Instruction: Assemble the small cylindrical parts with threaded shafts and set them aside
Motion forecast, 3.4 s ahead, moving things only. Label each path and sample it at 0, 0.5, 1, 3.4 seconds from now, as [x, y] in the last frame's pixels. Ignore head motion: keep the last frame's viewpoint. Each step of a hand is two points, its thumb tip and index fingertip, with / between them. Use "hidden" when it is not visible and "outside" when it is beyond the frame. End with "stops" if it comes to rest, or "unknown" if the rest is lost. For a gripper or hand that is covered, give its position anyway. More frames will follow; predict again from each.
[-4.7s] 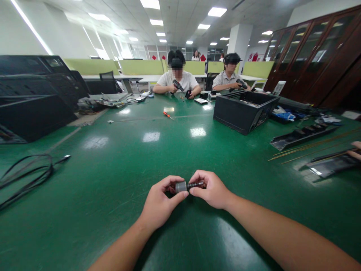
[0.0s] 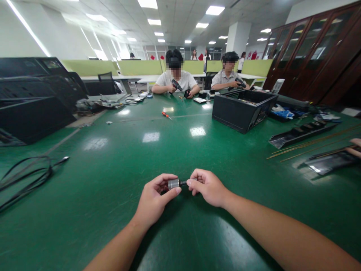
small metal rotor with shaft: [176, 184] [175, 183] [174, 181] [165, 173]
left hand: [181, 189]/[177, 180] [181, 188]/[177, 179] [180, 187]/[176, 178] [171, 179]/[163, 170]

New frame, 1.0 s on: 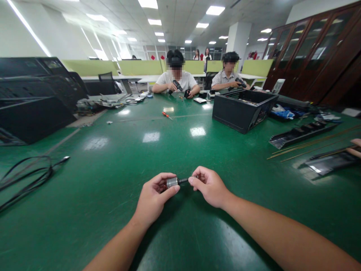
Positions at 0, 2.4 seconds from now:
small metal rotor with shaft: [174, 181] [165, 173]
left hand: [180, 187]/[176, 178] [171, 179]/[163, 170]

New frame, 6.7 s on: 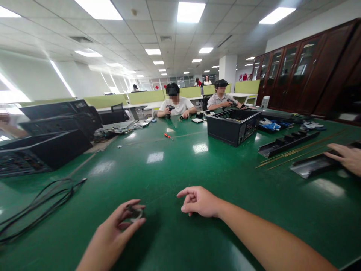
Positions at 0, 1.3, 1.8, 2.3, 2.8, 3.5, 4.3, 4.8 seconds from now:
right hand: [182, 213]/[177, 200] [186, 210]/[182, 206] [186, 208]/[183, 205] stops

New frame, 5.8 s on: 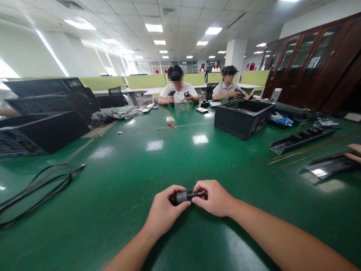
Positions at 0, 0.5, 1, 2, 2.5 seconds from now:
small metal rotor with shaft: [183, 196] [183, 196] [183, 196] [179, 195] [173, 187]
left hand: [187, 202]/[187, 193] [188, 202]/[186, 193] [187, 201]/[186, 193] [184, 200]/[183, 190] [179, 190]/[177, 184]

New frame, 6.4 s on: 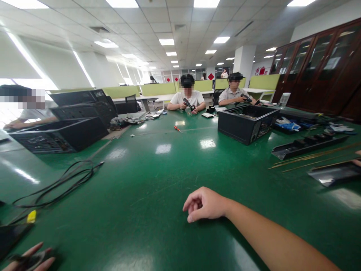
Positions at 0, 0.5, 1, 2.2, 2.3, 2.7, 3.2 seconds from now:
right hand: [187, 226]/[183, 213] [199, 194]/[194, 182] [195, 194]/[192, 181] [193, 189]/[195, 189] stops

